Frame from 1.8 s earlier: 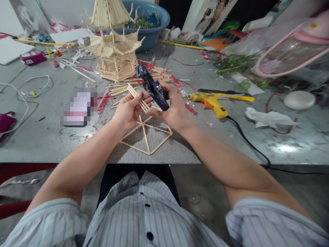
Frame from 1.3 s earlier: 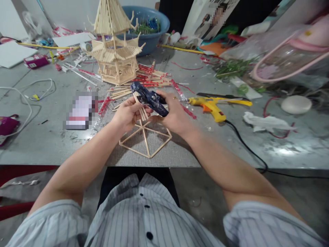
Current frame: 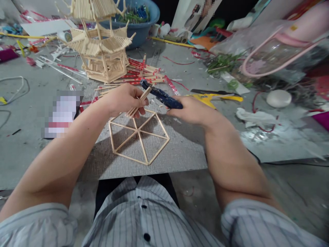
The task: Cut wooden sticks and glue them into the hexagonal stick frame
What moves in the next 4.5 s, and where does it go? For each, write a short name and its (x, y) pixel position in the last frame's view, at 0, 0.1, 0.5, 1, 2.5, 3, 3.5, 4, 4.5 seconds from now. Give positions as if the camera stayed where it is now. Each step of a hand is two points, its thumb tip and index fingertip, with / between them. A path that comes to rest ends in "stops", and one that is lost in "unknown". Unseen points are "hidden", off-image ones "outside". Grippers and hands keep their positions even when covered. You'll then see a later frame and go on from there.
blue cutting pliers: (162, 96) (162, 96) (161, 96) (163, 95) (159, 96) (157, 95) (155, 95) (157, 89) (167, 83)
bunch of short wooden sticks: (140, 101) (140, 101) (139, 101) (140, 100) (141, 97) (140, 97) (139, 97) (136, 95) (113, 87)
left hand: (148, 103)/(147, 107) (148, 104)/(147, 106) (144, 104)/(145, 100) (144, 100)/(145, 92) (143, 103)/(141, 109) (141, 103)/(139, 109) (141, 104)/(138, 109) (139, 100)/(138, 104) (112, 94)/(110, 98)
right hand: (167, 113)/(166, 109) (167, 113)/(166, 110) (167, 113)/(172, 113) (167, 113)/(171, 113) (164, 113)/(166, 112) (161, 110)/(163, 111) (157, 108)/(161, 111) (155, 103)/(162, 106) (163, 98)/(167, 90)

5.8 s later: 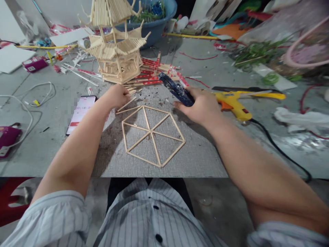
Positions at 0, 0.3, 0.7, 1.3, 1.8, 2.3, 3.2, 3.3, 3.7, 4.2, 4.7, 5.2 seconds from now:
blue cutting pliers: (177, 90) (177, 90) (176, 92) (175, 93) (174, 94) (174, 95) (173, 96) (173, 96) (172, 97) (188, 80) (271, 45) (244, 51)
bunch of short wooden sticks: (129, 91) (127, 99) (127, 106) stops
left hand: (128, 99)/(125, 104) (124, 103)/(127, 105) (125, 102)/(127, 102) (125, 109)/(123, 106) (119, 99)/(119, 98) (117, 102)/(118, 100) (115, 98)/(117, 96) (116, 98)/(117, 97) (113, 93)/(116, 91) (115, 89)/(118, 88) (126, 85)/(126, 85) unknown
right hand: (172, 103)/(177, 91) (173, 103)/(176, 91) (172, 104)/(176, 92) (172, 106)/(175, 93) (170, 105)/(174, 94) (170, 106)/(175, 93) (170, 107)/(175, 93) (170, 107)/(175, 93) (170, 107)/(174, 93) (176, 98)/(182, 90) (219, 74)/(205, 79) (205, 73)/(201, 88)

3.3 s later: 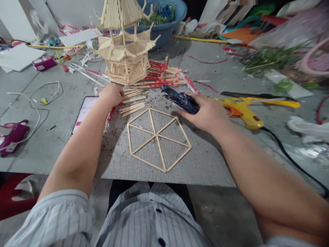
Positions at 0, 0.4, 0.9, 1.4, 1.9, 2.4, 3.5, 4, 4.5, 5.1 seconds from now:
blue cutting pliers: (180, 99) (179, 100) (198, 83) (294, 51) (262, 56) (244, 61) (304, 59) (310, 57) (253, 77) (306, 61)
red and clear chopstick wrapper: hidden hidden hidden hidden hidden hidden (210, 109) (214, 110) (201, 116) (199, 114)
left hand: (122, 99)/(123, 97) (119, 94)/(122, 92) (122, 90)/(124, 89) (133, 86)/(133, 86) unknown
right hand: (177, 110)/(182, 96) (177, 110)/(181, 97) (184, 102)/(190, 94) (233, 79)/(216, 84) (217, 77)/(211, 92) (206, 83)/(207, 94) (220, 81)/(222, 85) (224, 80)/(221, 86) (189, 99)/(194, 102) (223, 82)/(226, 81)

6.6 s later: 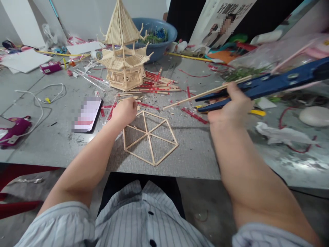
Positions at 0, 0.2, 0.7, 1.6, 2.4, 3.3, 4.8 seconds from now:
blue cutting pliers: (278, 82) (278, 82) (262, 81) (223, 83) (181, 98) (173, 105) (200, 86)
pair of long wooden chopsticks: (211, 91) (212, 92) (197, 99) (176, 109) (141, 99) (141, 95) (157, 87)
red and clear chopstick wrapper: (145, 105) (109, 106) (111, 112) stops
left hand: (134, 104)/(135, 108) (127, 101)/(128, 102) (136, 98)/(137, 90) (168, 128)/(161, 132) (147, 99)/(144, 101) (149, 99)/(147, 100) (129, 112)/(128, 112)
right hand: (230, 84)/(233, 85) (228, 85)/(233, 86) (215, 88)/(219, 90) (182, 101)/(187, 103) (159, 119)/(165, 109) (158, 121)/(162, 113) (174, 104)/(178, 101)

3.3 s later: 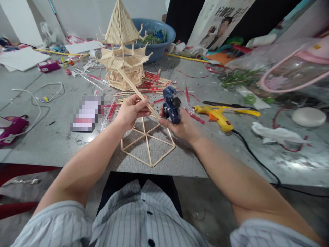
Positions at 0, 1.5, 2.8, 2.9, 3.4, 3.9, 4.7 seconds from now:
blue cutting pliers: (172, 105) (197, 86) (195, 88) (195, 88) (175, 101) (208, 82) (158, 123)
pair of long wooden chopsticks: (140, 95) (156, 87) (153, 85) (153, 85) (147, 109) (154, 108) (139, 99)
left hand: (148, 99)/(146, 100) (128, 111)/(127, 112) (124, 108)/(126, 109) (122, 99)/(123, 101) (139, 101)/(138, 103) (148, 112)/(146, 114) (143, 101)/(143, 104)
right hand: (157, 121)/(161, 113) (172, 104)/(176, 101) (174, 105)/(176, 101) (174, 105)/(176, 101) (166, 114)/(168, 111) (176, 102)/(181, 99) (153, 132)/(155, 116)

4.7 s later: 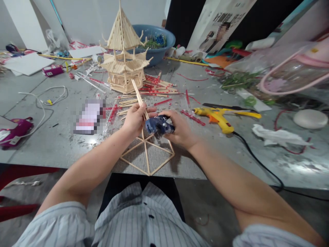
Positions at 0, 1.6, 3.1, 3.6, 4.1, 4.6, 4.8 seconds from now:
blue cutting pliers: (159, 126) (162, 113) (160, 116) (159, 117) (164, 114) (192, 95) (197, 92)
pair of long wooden chopsticks: (140, 102) (143, 95) (144, 94) (142, 95) (145, 96) (167, 102) (169, 103)
left hand: (144, 104)/(144, 106) (155, 109)/(152, 110) (157, 114)/(156, 113) (158, 116)/(154, 114) (155, 110)/(155, 113) (168, 123)/(167, 126) (171, 124)/(169, 129)
right hand: (154, 134)/(156, 118) (151, 127)/(161, 112) (151, 128)/(159, 113) (152, 128)/(159, 112) (154, 127)/(161, 112) (165, 113)/(168, 110) (166, 113)/(169, 110)

